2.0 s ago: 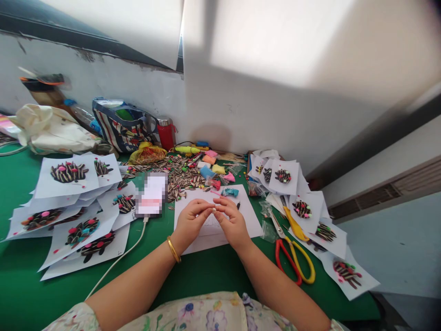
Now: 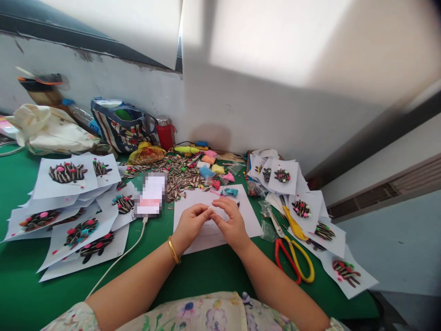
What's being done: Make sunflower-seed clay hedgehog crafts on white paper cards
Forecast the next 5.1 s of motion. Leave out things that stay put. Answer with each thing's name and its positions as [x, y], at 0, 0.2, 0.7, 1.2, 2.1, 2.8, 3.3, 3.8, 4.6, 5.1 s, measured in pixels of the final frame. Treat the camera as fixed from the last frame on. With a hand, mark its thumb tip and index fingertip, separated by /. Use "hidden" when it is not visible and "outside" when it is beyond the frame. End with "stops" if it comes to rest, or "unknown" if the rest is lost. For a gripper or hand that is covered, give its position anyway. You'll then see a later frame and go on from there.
left hand: [213, 209]/[214, 214] [214, 210]/[215, 214] [214, 211]/[214, 216] [214, 211]/[216, 215] [213, 209]/[213, 211] [212, 210]/[214, 207] [213, 211]/[214, 210] [213, 210]/[214, 211] [213, 211]/[214, 208] [211, 208]/[212, 204]
right hand: [213, 213]/[213, 204] [211, 216]/[212, 204] [213, 216]/[210, 207] [211, 217]/[209, 208] [218, 211]/[214, 206] [217, 211]/[215, 212] [215, 212]/[213, 212] [215, 213]/[212, 212] [216, 212]/[213, 213] [218, 210]/[216, 209]

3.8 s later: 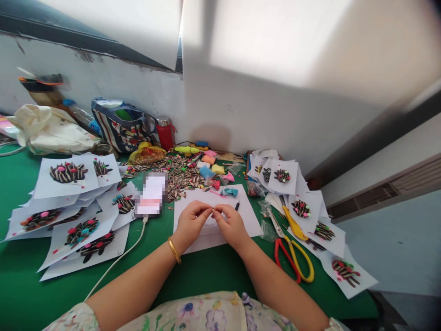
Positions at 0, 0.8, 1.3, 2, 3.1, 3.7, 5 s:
small white clay piece: [213, 210] [214, 209] [213, 208] [211, 223] stops
left hand: [213, 210]/[213, 211] [213, 211]/[213, 208] [211, 208]/[212, 204] [205, 236]/[214, 227] [206, 234]/[215, 225] [206, 234]/[215, 225] [208, 237]/[211, 220]
right hand: [214, 213]/[212, 212] [216, 212]/[213, 213] [218, 210]/[216, 209] [213, 219]/[212, 219] [219, 225]/[211, 220] [220, 225]/[211, 217] [222, 225]/[213, 221]

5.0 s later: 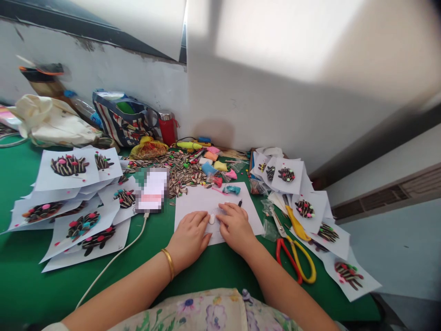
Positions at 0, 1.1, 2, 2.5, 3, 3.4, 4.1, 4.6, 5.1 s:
left hand: [209, 234]/[212, 218] [210, 234]/[213, 218] [210, 233]/[213, 221] [210, 232]/[212, 221] [210, 231]/[212, 221] [211, 235]/[213, 219] [212, 234]/[217, 228] [210, 233]/[214, 227] [210, 233]/[214, 229]

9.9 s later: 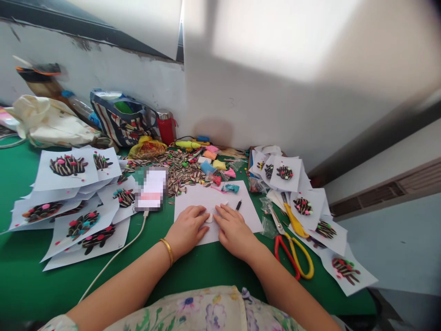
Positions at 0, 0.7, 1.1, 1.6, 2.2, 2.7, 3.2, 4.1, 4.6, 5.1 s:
right hand: [222, 230]/[212, 216] [220, 231]/[211, 217] [219, 235]/[210, 221] [218, 236]/[209, 222] [218, 234]/[209, 227] stops

